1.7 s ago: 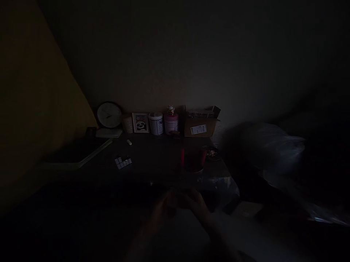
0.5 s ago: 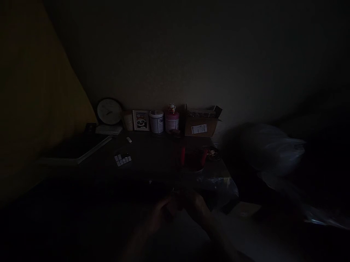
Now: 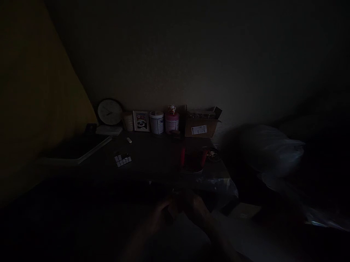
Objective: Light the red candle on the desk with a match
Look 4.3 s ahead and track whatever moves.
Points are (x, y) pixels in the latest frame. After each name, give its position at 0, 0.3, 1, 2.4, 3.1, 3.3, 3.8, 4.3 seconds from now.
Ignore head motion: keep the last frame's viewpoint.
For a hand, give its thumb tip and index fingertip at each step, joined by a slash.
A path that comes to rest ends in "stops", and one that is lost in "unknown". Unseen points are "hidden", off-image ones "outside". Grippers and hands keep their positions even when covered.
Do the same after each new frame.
small matchbox: (174, 207) (174, 206) (173, 199) (177, 198) stops
left hand: (168, 198)/(175, 200) (169, 197)/(173, 197) (164, 190)/(168, 187) (161, 191)/(167, 190) unknown
right hand: (180, 200)/(174, 194) (184, 196)/(180, 190) (180, 197)/(179, 197) (182, 192)/(181, 195) (188, 187)/(186, 187) (188, 187)/(187, 186) (188, 191)/(184, 190) (187, 195)/(180, 195)

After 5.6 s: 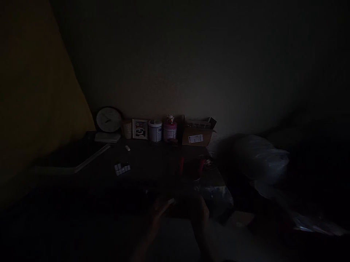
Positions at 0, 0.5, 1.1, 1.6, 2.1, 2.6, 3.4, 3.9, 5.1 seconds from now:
small matchbox: (170, 204) (170, 202) (170, 200) (168, 200) (167, 200) (167, 200) (165, 166) (162, 175) (164, 180)
wooden matchstick: hidden hidden (193, 192) (195, 190) (195, 186) (194, 177) (193, 161) (190, 159) hidden
right hand: (194, 198)/(189, 196) (191, 202)/(183, 201) (198, 193)/(197, 192) (199, 192)/(199, 191) (199, 190)/(199, 186) (198, 181)/(196, 179) (197, 164)/(196, 164) (194, 161)/(194, 162) unknown

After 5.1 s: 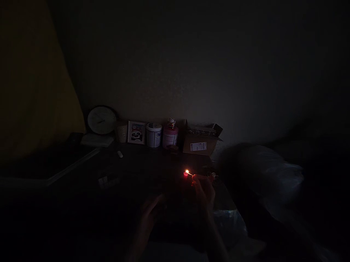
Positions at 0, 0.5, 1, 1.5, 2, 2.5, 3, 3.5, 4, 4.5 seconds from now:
small matchbox: (161, 202) (160, 202) (160, 202) (161, 203) (164, 202) (163, 202) (166, 204) (180, 222) (177, 227) (176, 228)
wooden matchstick: hidden (190, 174) (191, 174) (212, 172) (236, 180) hidden hidden hidden hidden hidden
left hand: (156, 199)/(158, 196) (158, 199)/(158, 197) (158, 198)/(158, 197) (159, 199)/(158, 198) (160, 201)/(161, 198) (160, 198)/(160, 198) (163, 201)/(163, 200) (177, 218)/(176, 218) (179, 227)/(178, 221) (175, 226)/(175, 217)

